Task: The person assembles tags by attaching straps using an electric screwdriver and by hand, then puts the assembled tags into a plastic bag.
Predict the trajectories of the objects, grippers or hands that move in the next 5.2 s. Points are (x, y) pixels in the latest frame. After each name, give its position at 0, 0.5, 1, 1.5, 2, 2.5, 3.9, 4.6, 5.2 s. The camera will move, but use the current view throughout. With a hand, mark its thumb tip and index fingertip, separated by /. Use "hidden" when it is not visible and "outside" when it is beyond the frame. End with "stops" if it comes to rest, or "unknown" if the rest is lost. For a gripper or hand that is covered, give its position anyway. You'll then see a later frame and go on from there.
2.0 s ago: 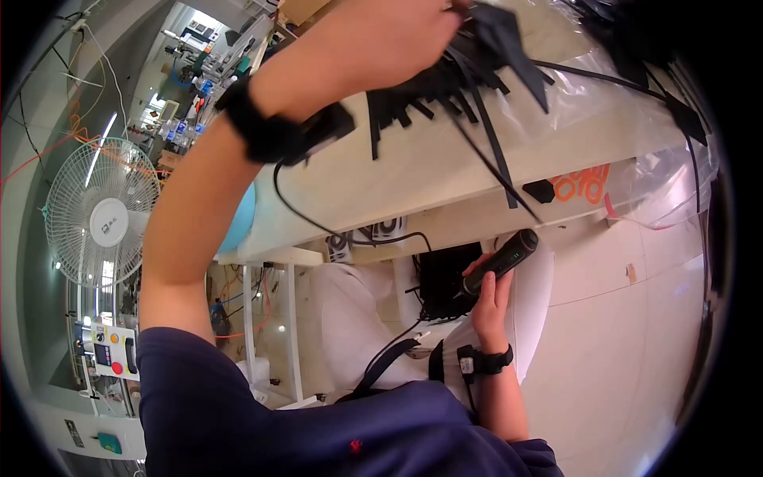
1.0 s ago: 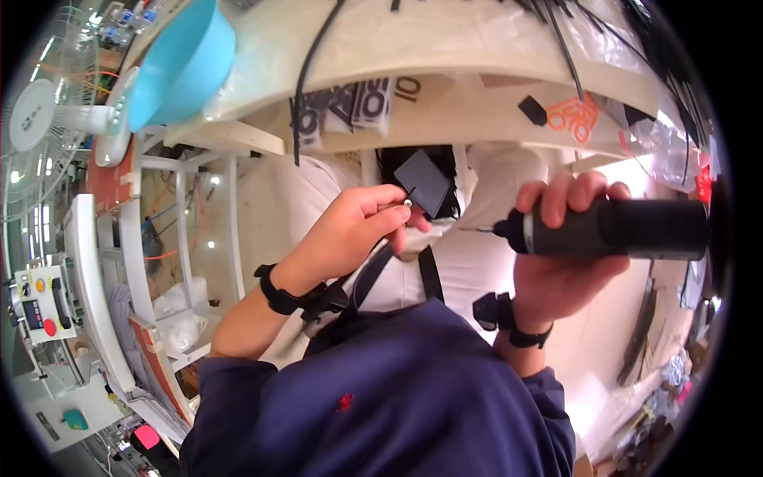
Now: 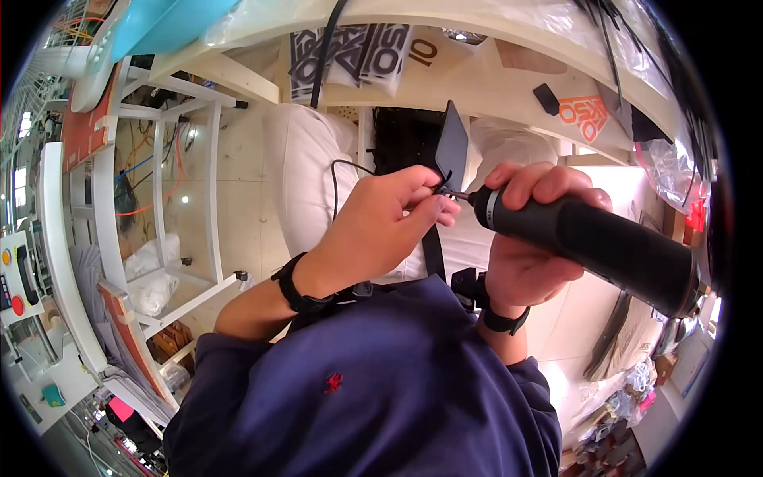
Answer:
black electric screwdriver: (587, 241) (575, 267) (567, 269) (553, 268) (573, 192) (568, 187) (607, 223) (584, 230) (572, 234)
black tag with strap: (452, 145) (469, 150) (469, 155) (468, 153) (454, 133) hidden hidden hidden hidden
black tag with strap: (324, 48) (324, 48) (324, 48) (324, 48) (324, 48) outside (467, 131) (466, 129) (478, 147)
left hand: (443, 202)/(444, 196) (445, 207)/(442, 200) (443, 209)/(444, 202) (434, 204)/(434, 207) (422, 175)/(413, 127) outside (454, 180)/(468, 178) (450, 184)/(461, 186) (444, 192)/(455, 189)
right hand: (579, 303)/(596, 187) (552, 322)/(591, 210) (533, 324)/(577, 214) (525, 334)/(557, 224) (566, 220)/(554, 153) (552, 207)/(543, 158) (616, 285)/(628, 173) (579, 296)/(593, 181) (557, 293)/(567, 183)

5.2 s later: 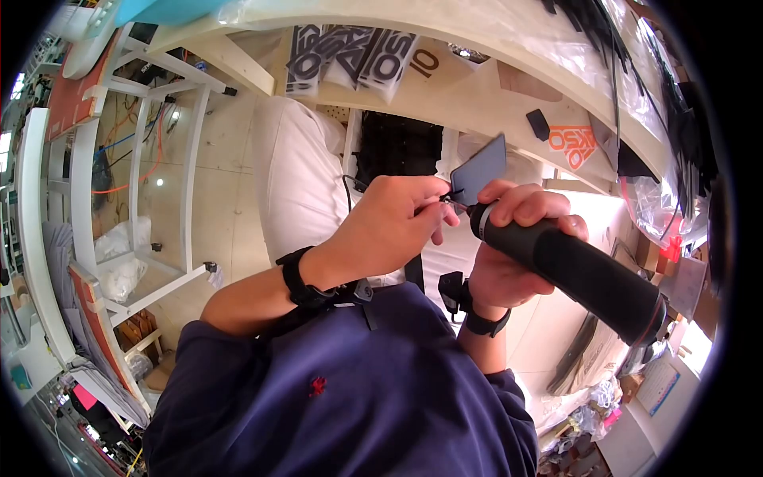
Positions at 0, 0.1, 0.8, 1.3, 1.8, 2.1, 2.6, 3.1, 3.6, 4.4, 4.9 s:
black electric screwdriver: (569, 265) (568, 263) (515, 101) (640, 192) (525, 163) (514, 157) (516, 154) (518, 155) (520, 155) (541, 176) (555, 191)
black tag with strap: hidden hidden hidden hidden hidden hidden hidden hidden (656, 62) (509, 24) (509, 24)
black tag with strap: hidden hidden hidden hidden hidden hidden hidden hidden (664, 90) (559, 26) (559, 26)
left hand: (442, 208)/(452, 206) (441, 209)/(452, 202) (424, 164)/(427, 145) (523, 137)/(547, 133) (661, 97)/(655, 91) (666, 73)/(664, 73) (661, 81)/(680, 104) unknown
right hand: (550, 316)/(568, 218) (553, 309)/(563, 213) (514, 150)/(530, 117) (619, 188)/(631, 165) (512, 166)/(516, 160) (503, 166)/(510, 158) (509, 160)/(511, 157) unknown

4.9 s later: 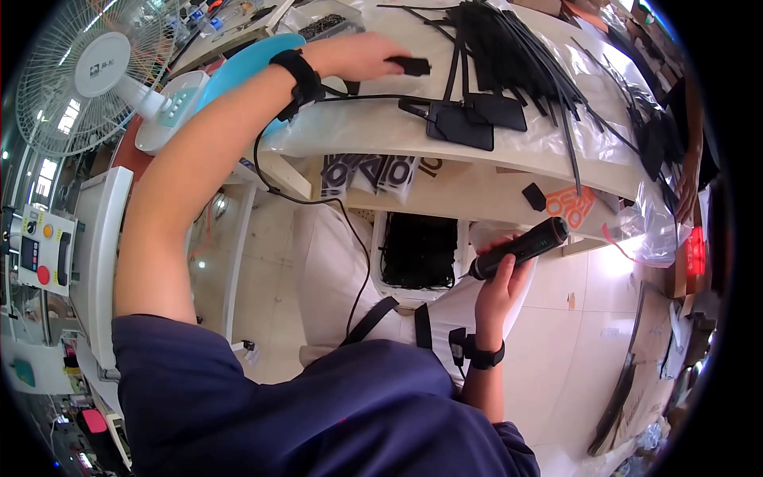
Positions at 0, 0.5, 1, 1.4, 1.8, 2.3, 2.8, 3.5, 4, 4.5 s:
black electric screwdriver: (520, 248) (538, 249) (477, 249) (452, 244) (462, 234) (460, 234) (462, 235) (528, 281) (521, 290) (504, 306)
pair of black tags with straps: (408, 66) (314, 58) (409, 217) (419, 221) (430, 203) (431, 199) (431, 203) (434, 235) (433, 235) (437, 228)
right hand: (507, 255)/(515, 234) (528, 258)/(534, 228) (467, 267)/(460, 240) (439, 264)/(432, 244) (450, 255)/(449, 225) (448, 258)/(448, 223) (452, 253)/(449, 233) (533, 307)/(550, 241) (512, 329)/(544, 256) (483, 344)/(522, 274)

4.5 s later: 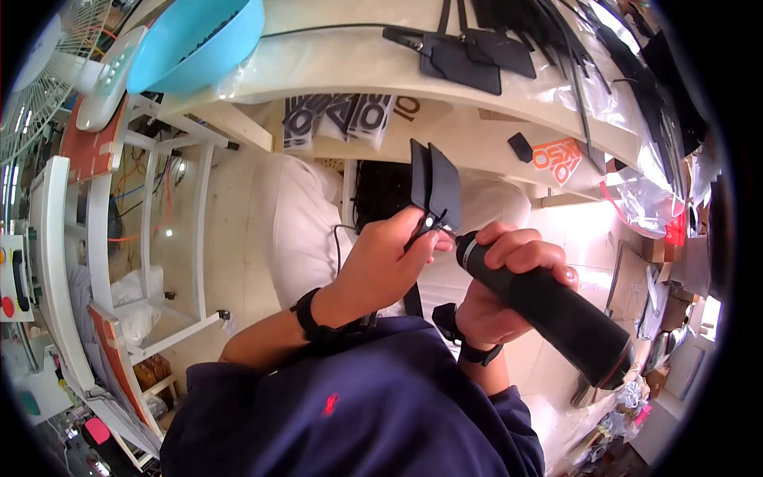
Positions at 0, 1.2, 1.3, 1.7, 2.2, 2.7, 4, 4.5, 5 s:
black electric screwdriver: (545, 304) (520, 303) (518, 305) (526, 294) (541, 284) (533, 285) (524, 212) (525, 212) (606, 249)
pair of black tags with straps: (435, 185) (436, 200) (437, 200) (438, 203) (443, 206) (443, 198) hidden hidden hidden
black tag with strap: (460, 64) (460, 64) (460, 64) (460, 64) (460, 64) (460, 64) (460, 64) (469, 63) (455, 90)
left hand: (432, 235)/(428, 242) (422, 246)/(422, 254) (424, 250)/(422, 256) (423, 249)/(421, 260) (429, 251)/(430, 261) (424, 251)/(421, 256) (463, 198)/(460, 192) (428, 50)/(449, 40) (418, 107)/(428, 123)
right hand: (518, 351)/(566, 264) (486, 353)/(533, 264) (485, 352)/(529, 266) (502, 340)/(541, 256) (535, 335)/(569, 245) (518, 330)/(547, 245) (518, 216)/(521, 198) (517, 215)/(520, 198) (613, 273)/(610, 219)

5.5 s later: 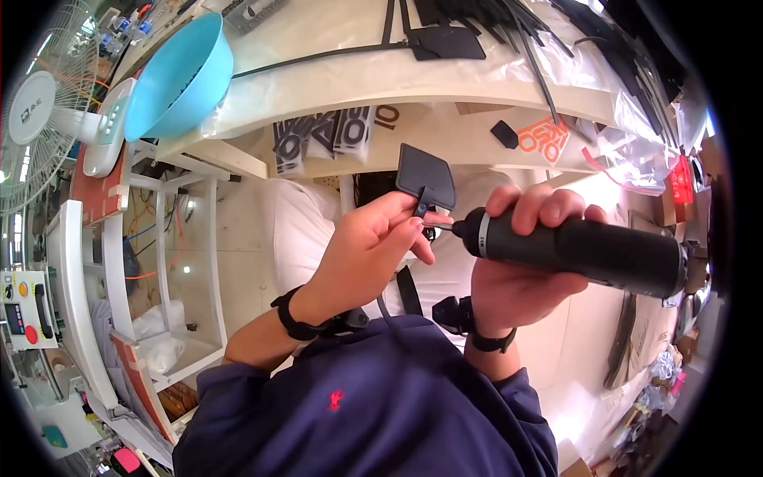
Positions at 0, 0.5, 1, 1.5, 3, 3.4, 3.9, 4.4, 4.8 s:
black electric screwdriver: (572, 248) (554, 249) (543, 254) (508, 290) (542, 214) (546, 218) (539, 229) (493, 243) (489, 243)
black tag with strap: (447, 43) (447, 43) (447, 43) (447, 43) (447, 43) (452, 66) (423, 208) (414, 214) (412, 212)
left hand: (415, 223)/(435, 209) (412, 230)/(422, 221) (414, 223)/(415, 228) (409, 222)/(410, 229) (412, 59)/(415, 44) (402, 62)/(406, 54) (392, 237)/(404, 241) (390, 249)/(401, 246) (387, 249)/(398, 244)
right hand: (590, 318)/(610, 203) (568, 321)/(597, 203) (546, 325)/(589, 208) (479, 357)/(541, 261) (525, 237)/(525, 189) (527, 242)/(526, 193) (546, 258)/(541, 183) (496, 282)/(503, 196) (493, 287)/(502, 196)

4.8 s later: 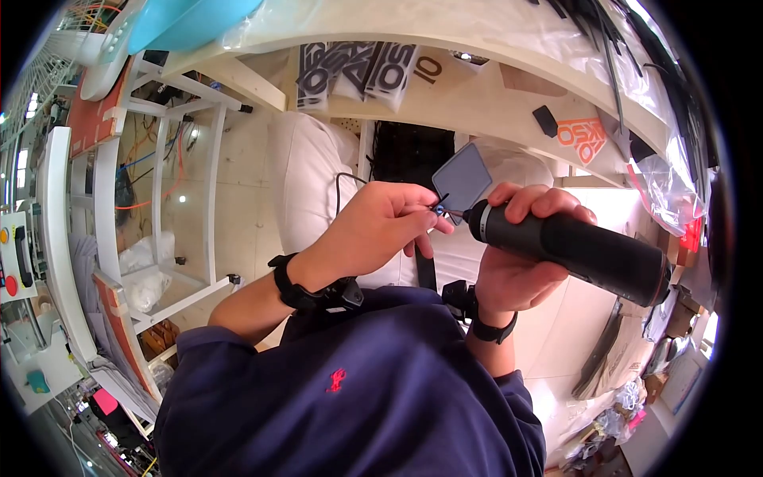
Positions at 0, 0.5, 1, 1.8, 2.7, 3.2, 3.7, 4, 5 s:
black electric screwdriver: (569, 247) (553, 277) (548, 283) (571, 214) (542, 170) stops
black tag with strap: (461, 179) (467, 177) (469, 190) (474, 169) hidden hidden hidden hidden hidden
left hand: (432, 216)/(441, 211) (436, 218)/(441, 221) (432, 225)/(436, 226) (440, 183)/(441, 159) (658, 53)/(658, 55) unknown
right hand: (565, 298)/(589, 199) (529, 318)/(567, 230) (512, 329)/(555, 240) (555, 228)/(558, 184) (538, 172)/(534, 157) (540, 175)/(534, 158) unknown

